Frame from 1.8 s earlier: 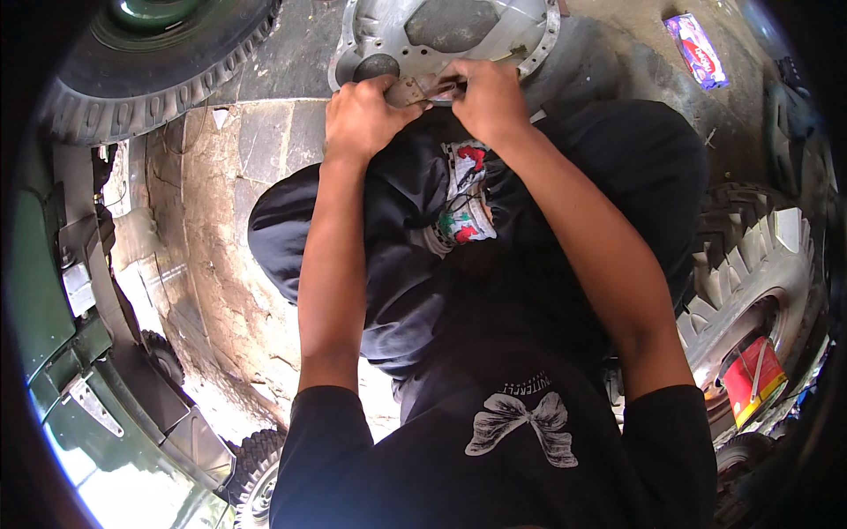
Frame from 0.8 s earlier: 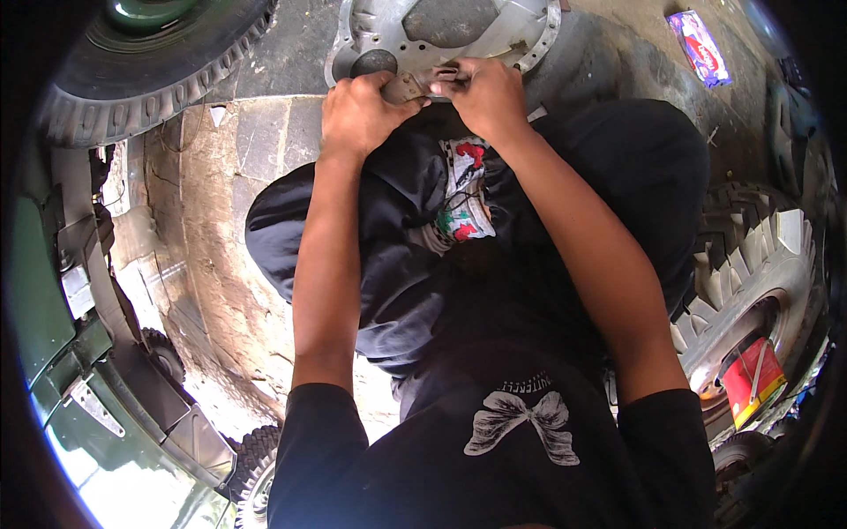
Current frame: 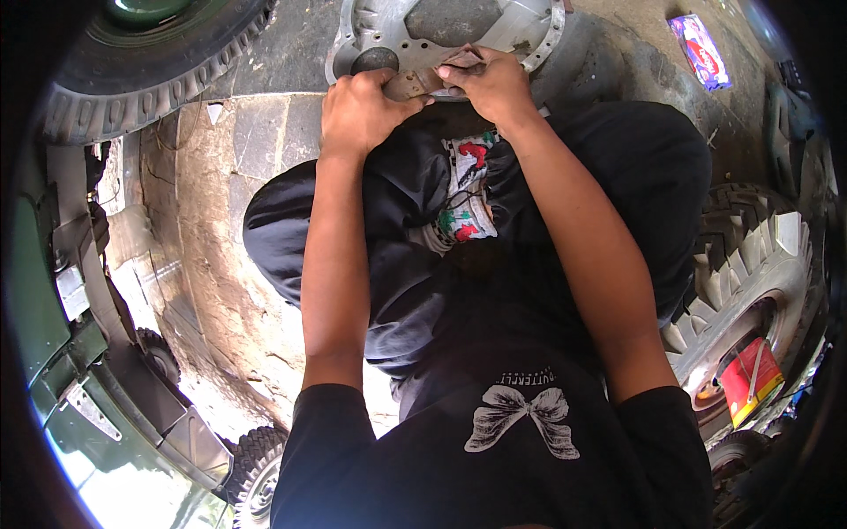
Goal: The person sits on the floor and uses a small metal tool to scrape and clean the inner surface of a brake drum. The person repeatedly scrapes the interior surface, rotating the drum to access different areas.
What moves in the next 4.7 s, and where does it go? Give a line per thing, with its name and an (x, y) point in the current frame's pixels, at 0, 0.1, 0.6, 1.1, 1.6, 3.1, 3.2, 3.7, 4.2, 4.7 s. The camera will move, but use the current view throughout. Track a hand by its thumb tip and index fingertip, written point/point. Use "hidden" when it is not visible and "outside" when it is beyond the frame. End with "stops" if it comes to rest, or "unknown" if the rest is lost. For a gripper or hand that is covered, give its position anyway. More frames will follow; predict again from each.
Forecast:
wooden-handled metal scraper: (404, 85) (403, 85) (402, 85) (402, 87) (401, 89) (352, 92) (353, 92) (384, 86) (384, 82) (385, 79)
folded piece of brown sandpaper: (462, 60) (461, 61) (452, 67) (452, 72) (457, 84) (466, 8) (466, 6) (466, 4) (454, 9) (413, 19)
left hand: (426, 105)/(387, 78) (425, 105)/(387, 79) (423, 102)/(390, 75) (421, 104)/(388, 77) (422, 105)/(386, 78) (378, 101)/(359, 85) (378, 102)/(359, 84) (408, 97)/(389, 70) (411, 93)/(393, 66) (414, 90)/(392, 64)
right hand: (437, 72)/(459, 60) (435, 73)/(454, 62) (430, 78)/(444, 61) (428, 74)/(443, 66) (429, 83)/(447, 80) (449, 3)/(453, 0) (449, 3)/outside (450, 2)/outside (438, 8)/(442, 1) (414, 16)/(411, 7)

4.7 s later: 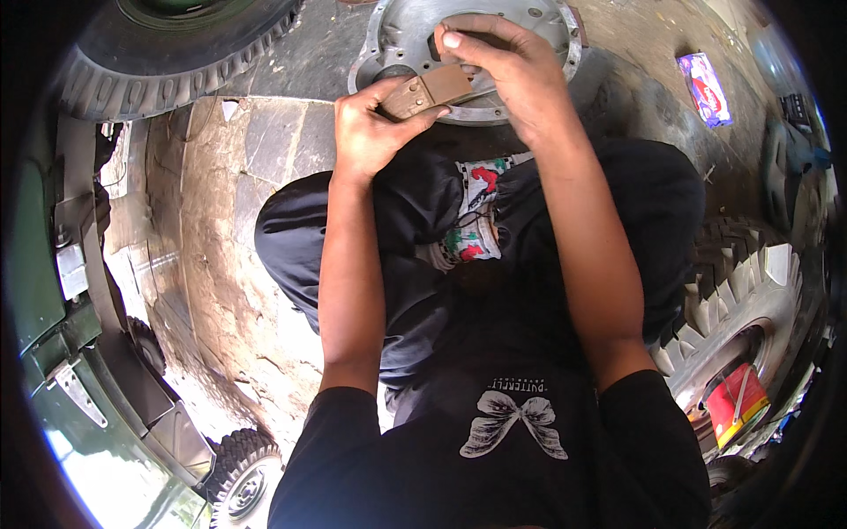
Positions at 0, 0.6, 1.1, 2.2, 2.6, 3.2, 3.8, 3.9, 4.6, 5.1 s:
wooden-handled metal scraper: (410, 97) (421, 93) (424, 92) (444, 99) (426, 84) (415, 91) (425, 103) stops
folded piece of brown sandpaper: (446, 42) (461, 66) (469, 73) (478, 71) (491, 82) (494, 39) (490, 40) (490, 41) (478, 86) (468, 89)
left hand: (436, 110)/(418, 83) (449, 109)/(428, 80) (449, 103)/(428, 78) (461, 109)/(439, 83) (450, 97)/(425, 74) (432, 110)/(410, 86) (435, 122)/(408, 94) (434, 123)/(408, 96) (440, 125)/(408, 94) (445, 127)/(408, 97)
right hand: (448, 41)/(445, 31) (445, 70)/(446, 60) (451, 74)/(451, 64) (460, 71)/(464, 65) (471, 79)/(475, 69) (484, 33)/(488, 27) (477, 39)/(484, 33) (479, 41)/(485, 35) (463, 87)/(466, 79) (452, 94)/(457, 88)

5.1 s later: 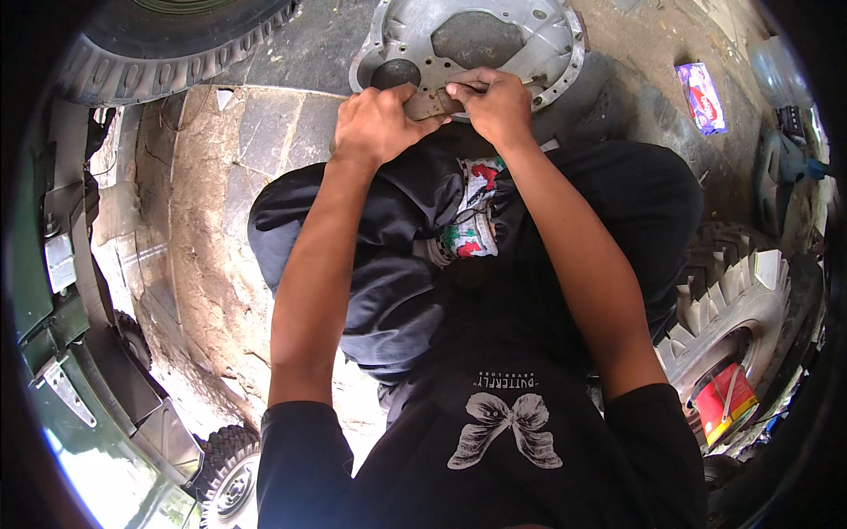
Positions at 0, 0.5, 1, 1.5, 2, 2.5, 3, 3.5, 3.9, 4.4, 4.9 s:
wooden-handled metal scraper: (423, 104) (421, 105) (417, 106) (419, 105) (416, 103) (395, 96) (404, 96) (401, 93) (411, 104) stops
folded piece of brown sandpaper: (466, 87) (469, 93) (473, 106) (473, 99) (470, 75) (486, 36) (466, 40) (463, 35) (467, 33) (477, 24) (468, 30)
left hand: (442, 125)/(405, 93) (440, 125)/(402, 93) (437, 123)/(403, 95) (438, 126)/(403, 94) (438, 126)/(400, 94) (419, 109)/(391, 95) (429, 109)/(400, 96) (433, 107)/(400, 93) (432, 124)/(402, 103) (434, 125)/(403, 99) (439, 124)/(406, 94)
right hand: (449, 92)/(455, 86) (449, 94)/(459, 90) (452, 100)/(459, 96) (454, 102)/(462, 98) (450, 75)/(458, 68) (482, 30)/(481, 28) (464, 37)/(466, 33) (463, 36)/(455, 36) (482, 24)/(461, 31) (489, 22)/(468, 23) (476, 30)/(463, 31)

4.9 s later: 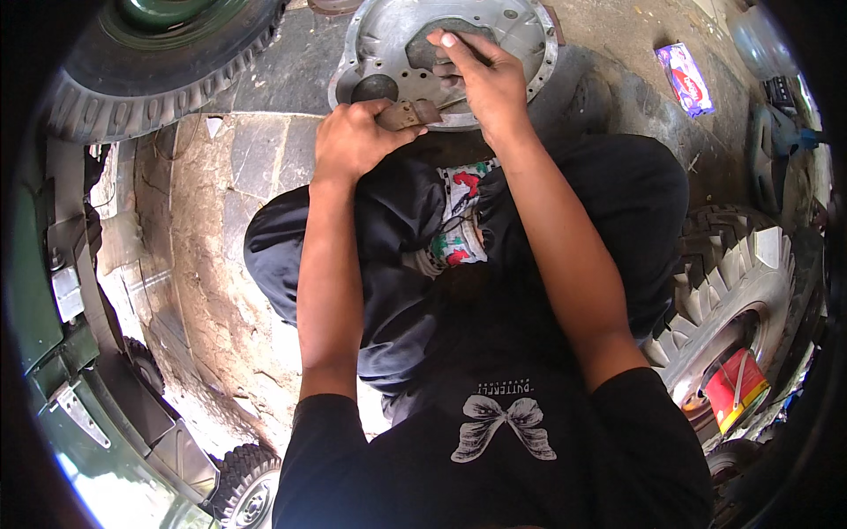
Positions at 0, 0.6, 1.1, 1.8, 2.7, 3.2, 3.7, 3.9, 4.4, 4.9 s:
wooden-handled metal scraper: (398, 116) (402, 115) (391, 120) (384, 119) (387, 120) (340, 117) (314, 100) (329, 86) (379, 70) (389, 73)
folded piece of brown sandpaper: (439, 38) (432, 111) (430, 117) (429, 105) (429, 100) (467, 28) (472, 33) (470, 36) stops
left hand: (422, 135)/(387, 107) (419, 134)/(384, 106) (414, 136)/(377, 107) (406, 137)/(371, 121) (402, 137)/(370, 118) (368, 121)/(344, 116) (341, 91)/(331, 95) (359, 76)/(340, 80) (415, 75)/(383, 67) (428, 78)/(390, 73)
right hand: (446, 38)/(435, 40) (432, 130)/(428, 104) (434, 135)/(427, 112) (430, 138)/(432, 124) (424, 124)/(427, 107) (472, 37)/(467, 25) (475, 45)/(470, 32) (473, 50)/(469, 39) (469, 48)/(461, 34) (467, 46)/(461, 35)

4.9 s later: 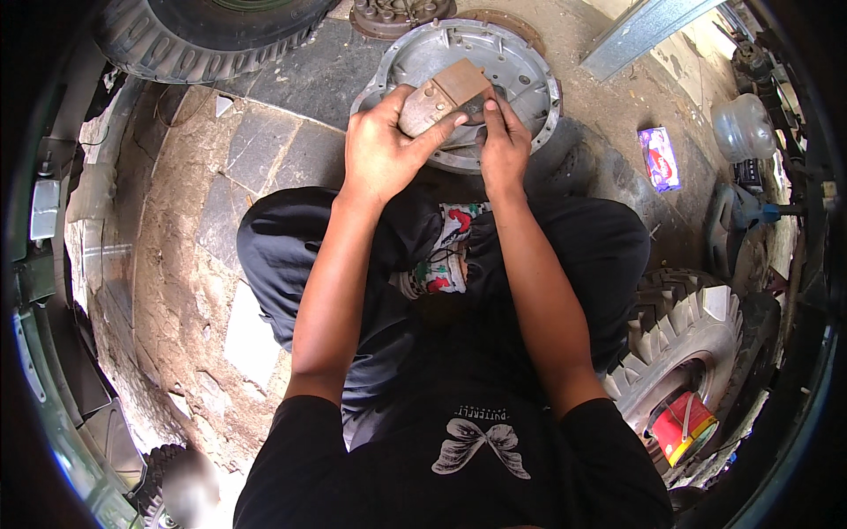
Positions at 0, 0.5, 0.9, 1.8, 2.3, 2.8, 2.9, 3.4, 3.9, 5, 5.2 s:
wooden-handled metal scraper: (429, 106) (429, 108) (417, 115) (410, 144) (413, 145) (415, 148) (415, 147) (416, 145) (416, 148) stops
folded piece of brown sandpaper: (490, 97) (509, 80) (520, 75) (497, 82) (447, 136) (436, 144) stops
left hand: (461, 120)/(427, 106) (455, 123)/(425, 106) (440, 134)/(408, 113) (416, 164)/(399, 136) (418, 165)/(401, 134) (421, 167)/(403, 134) (421, 168)/(404, 135) (419, 165)/(401, 139) (421, 168)/(402, 141) stops
right hand: (487, 101)/(483, 90) (517, 89)/(514, 66) (521, 88)/(516, 79) (497, 93)/(497, 88) (450, 139)/(454, 131) (437, 173)/(438, 135) (435, 187)/(442, 136) (433, 194)/(439, 135) (430, 188)/(442, 123) (428, 207)/(442, 142) (427, 204)/(442, 141)

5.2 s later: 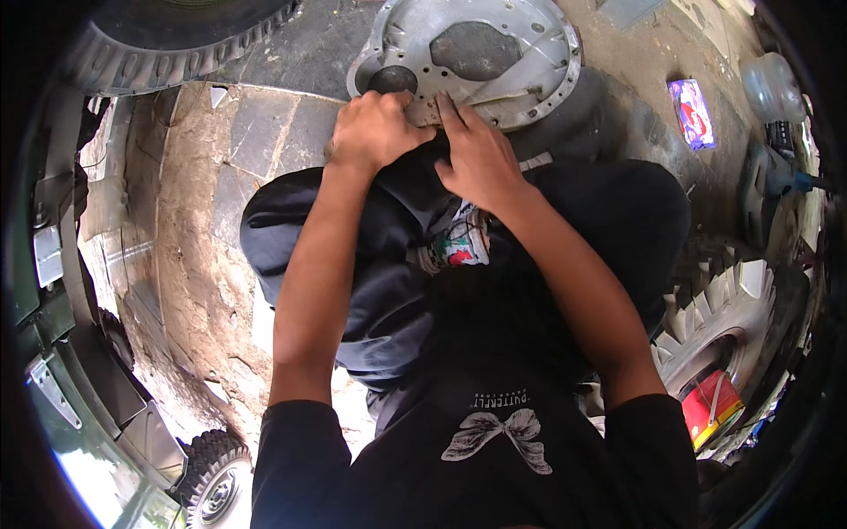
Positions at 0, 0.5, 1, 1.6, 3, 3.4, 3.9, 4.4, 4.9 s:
folded piece of brown sandpaper: (442, 101) (450, 114) (449, 79) (437, 90) (437, 95) (450, 89) (472, 97) stops
left hand: (426, 133)/(402, 100) (423, 125)/(399, 95) (426, 90)/(419, 70) (415, 91)/(414, 83) (427, 102)/(419, 90) (439, 118)/(428, 88) (432, 127)/(421, 94) stops
right hand: (442, 166)/(450, 96) (452, 150)/(453, 104) (462, 79)/(447, 80) (433, 97)/(435, 94) (441, 93)/(432, 92) (453, 85)/(444, 84) (451, 98)/(458, 94) stops

